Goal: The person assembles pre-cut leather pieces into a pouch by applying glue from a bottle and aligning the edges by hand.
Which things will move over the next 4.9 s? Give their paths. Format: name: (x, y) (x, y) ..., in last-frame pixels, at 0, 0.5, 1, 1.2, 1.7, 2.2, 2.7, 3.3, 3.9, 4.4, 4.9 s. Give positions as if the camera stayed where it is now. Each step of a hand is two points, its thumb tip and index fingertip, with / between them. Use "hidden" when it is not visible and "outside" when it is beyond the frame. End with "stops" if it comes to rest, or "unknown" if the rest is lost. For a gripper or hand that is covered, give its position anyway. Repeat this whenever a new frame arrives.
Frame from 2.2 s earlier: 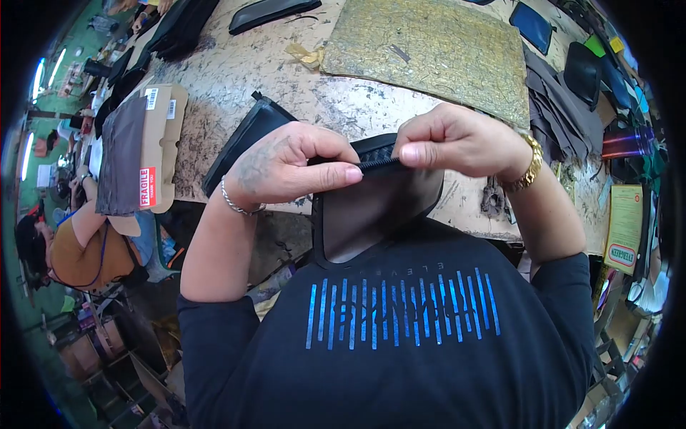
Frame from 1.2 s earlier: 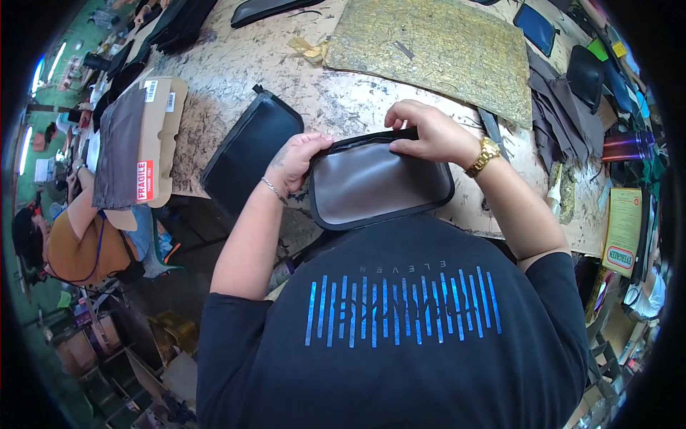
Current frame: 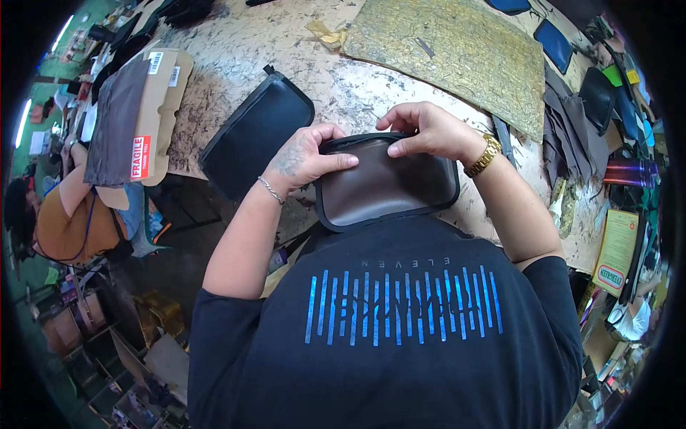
black and brown leather zip pouch: (386, 180) (386, 183) (386, 187) (386, 188) (398, 156) (405, 163) (405, 164) (408, 164) (374, 192) (385, 153) (380, 149)
left hand: (355, 159)/(347, 152) (351, 141)/(356, 155) (356, 148)/(359, 157) (364, 160)/(357, 162) (347, 200)/(354, 192) (364, 212)/(372, 211) (373, 210)/(361, 200) (347, 199)/(341, 196) (307, 163)/(378, 137) (390, 137)/(391, 118) (355, 122)/(352, 111)
right hand: (392, 152)/(381, 132) (388, 135)/(390, 144) (380, 150)/(386, 152) (384, 159)/(388, 151) (439, 178)/(435, 167) (402, 220)/(393, 191) (424, 195)/(423, 182) (476, 170)/(473, 160) (425, 217)/(416, 205) (463, 128)/(431, 106) (435, 130)/(423, 117)

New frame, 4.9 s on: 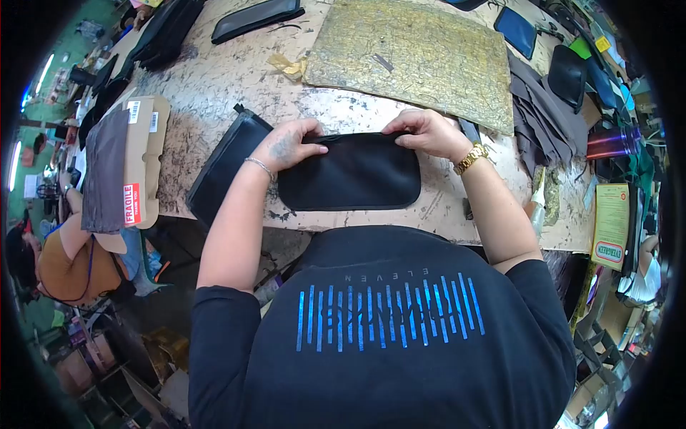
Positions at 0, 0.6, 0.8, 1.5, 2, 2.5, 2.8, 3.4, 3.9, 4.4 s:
black and brown leather zip pouch: (349, 172) (361, 177) (365, 184) (370, 188) (373, 189) (370, 200) (378, 194) (373, 185) (376, 185) (374, 161)
left hand: (323, 149)/(318, 139) (345, 148)/(340, 145) (347, 158)/(343, 152) (350, 167)/(331, 161) (311, 157)/(324, 141) (334, 177)/(336, 163) (333, 178)/(328, 167) (324, 164)/(315, 147) (332, 189)/(325, 167) (315, 180)/(311, 172)
right hand: (400, 144)/(386, 134) (412, 146)/(399, 142) (409, 150)/(400, 141) (399, 157)/(415, 149) (405, 156)/(414, 150) (352, 176)/(359, 167) (404, 168)/(411, 161) (439, 143)/(446, 126) (440, 142)/(439, 138) (439, 166)/(440, 96)

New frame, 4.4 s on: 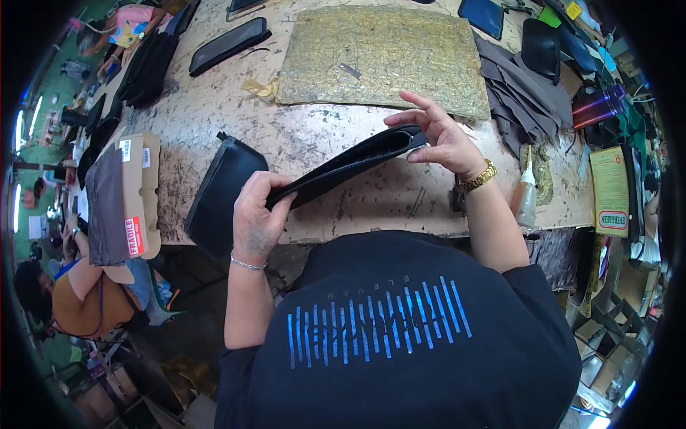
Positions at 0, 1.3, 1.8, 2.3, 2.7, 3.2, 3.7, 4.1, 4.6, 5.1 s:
black and brown leather zip pouch: (348, 168) (381, 27) stops
black and brown leather zip pouch: (223, 193) (230, 190) (225, 174) (276, 127) (293, 145) (321, 145) (327, 155) (325, 140) (308, 138) (304, 132)
left hand: (292, 194)/(286, 187) (221, 159)/(213, 157) (192, 152)/(189, 147) (245, 127)/(242, 110) (275, 125)/(269, 122) (316, 130)/(308, 114) (337, 144)/(322, 125) (350, 134)/(321, 123) (355, 143)/(337, 125) (325, 122)/(315, 106)
right hand: (409, 162)/(399, 93) (361, 124)/(361, 105) (337, 162)/(338, 144) (290, 115)/(284, 108) (291, 135)/(290, 133) (326, 131)/(329, 133) (351, 135)/(353, 136) (354, 135)/(359, 121) (357, 127)/(359, 121) (373, 108)/(389, 61)

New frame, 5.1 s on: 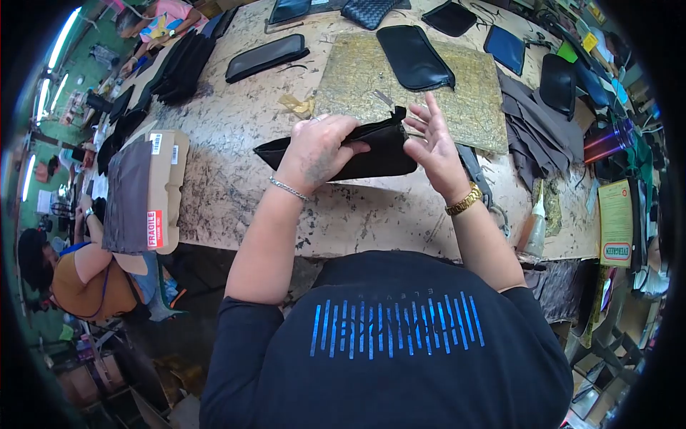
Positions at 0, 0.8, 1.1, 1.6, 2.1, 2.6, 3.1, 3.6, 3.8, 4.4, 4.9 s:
black and brown leather zip pouch: (343, 152) (316, 146) (329, 148) (329, 149) (327, 142) (328, 142) (334, 143) (337, 135) (338, 133) (327, 139) (325, 153)
left hand: (364, 145)/(356, 130) (332, 162)/(322, 126) (354, 167)/(342, 130) (348, 160)/(326, 131) (348, 161)/(336, 151) (348, 154)/(334, 144) (366, 150)/(339, 119) (383, 143)/(345, 128) (388, 152)/(349, 135) (358, 151)/(333, 134) (344, 174)/(312, 152)
right hand: (410, 137)/(424, 94) (343, 177)/(335, 145) (366, 162)/(354, 140) (365, 156)/(353, 143) (350, 148)/(342, 139) (356, 138)/(349, 132) (372, 130)/(364, 120) (381, 140)/(385, 131) (387, 141)/(390, 132) (391, 148)/(395, 127) (357, 188)/(354, 176)

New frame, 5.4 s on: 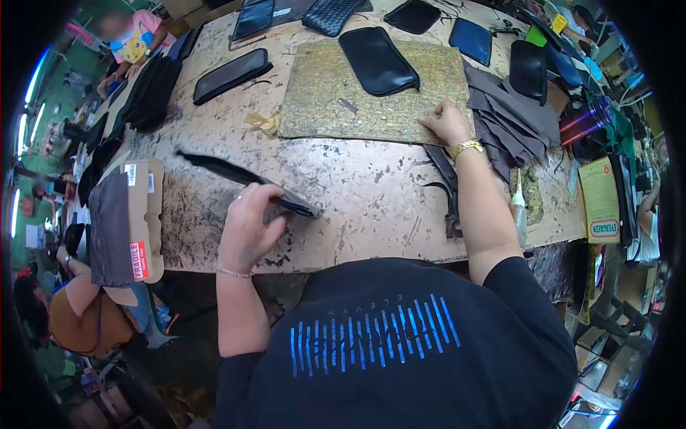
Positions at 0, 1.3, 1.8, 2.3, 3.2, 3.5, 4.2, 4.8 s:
black and brown leather zip pouch: (252, 184) (307, 148) (315, 169) (311, 195) (321, 234) (324, 225) (332, 220) (341, 230)
left hand: (284, 213)/(276, 190) (304, 106)/(303, 98) (328, 146)/(330, 140) (310, 194)/(302, 189) (304, 300)/(306, 269) (305, 276)/(283, 250) (321, 238)/(319, 216) (327, 251)/(333, 242)
right hand: (422, 118)/(440, 112) (443, 136)/(433, 113) (389, 131)/(383, 115) (335, 207)/(329, 193) (370, 265)/(348, 246) (370, 254)/(380, 213) (361, 221)/(346, 202) (368, 238)/(355, 226)

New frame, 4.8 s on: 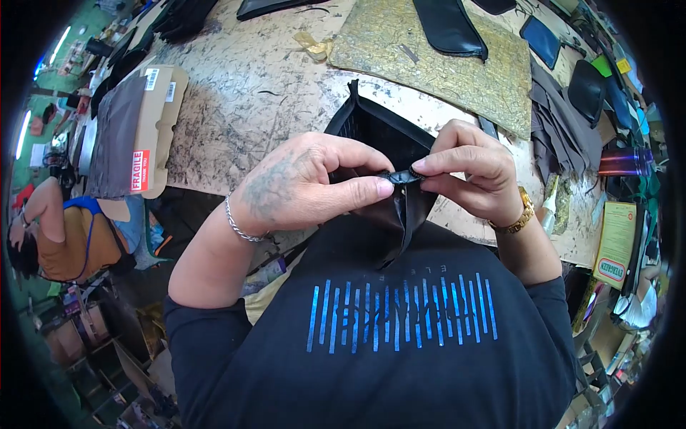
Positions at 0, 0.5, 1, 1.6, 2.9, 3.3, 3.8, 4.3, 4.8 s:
black and brown leather zip pouch: (386, 172) (404, 168) (412, 162) (418, 142) (376, 107) (422, 120) (419, 130) (427, 167) (432, 128)
left hand: (379, 188)/(384, 180) (414, 190)/(409, 178) (419, 191)/(414, 176) (371, 128)/(367, 101) (324, 144)/(355, 88) (404, 116)/(397, 93) (405, 122)/(414, 101) (405, 141)/(415, 125) (406, 190)/(418, 172)
right hand: (425, 186)/(418, 168) (446, 154)/(434, 154) (449, 178)/(445, 164) (498, 109)/(483, 110) (421, 97)/(414, 78) (449, 113)/(445, 91) (458, 120)/(454, 103) (456, 140)/(452, 132) (465, 192)/(455, 184)

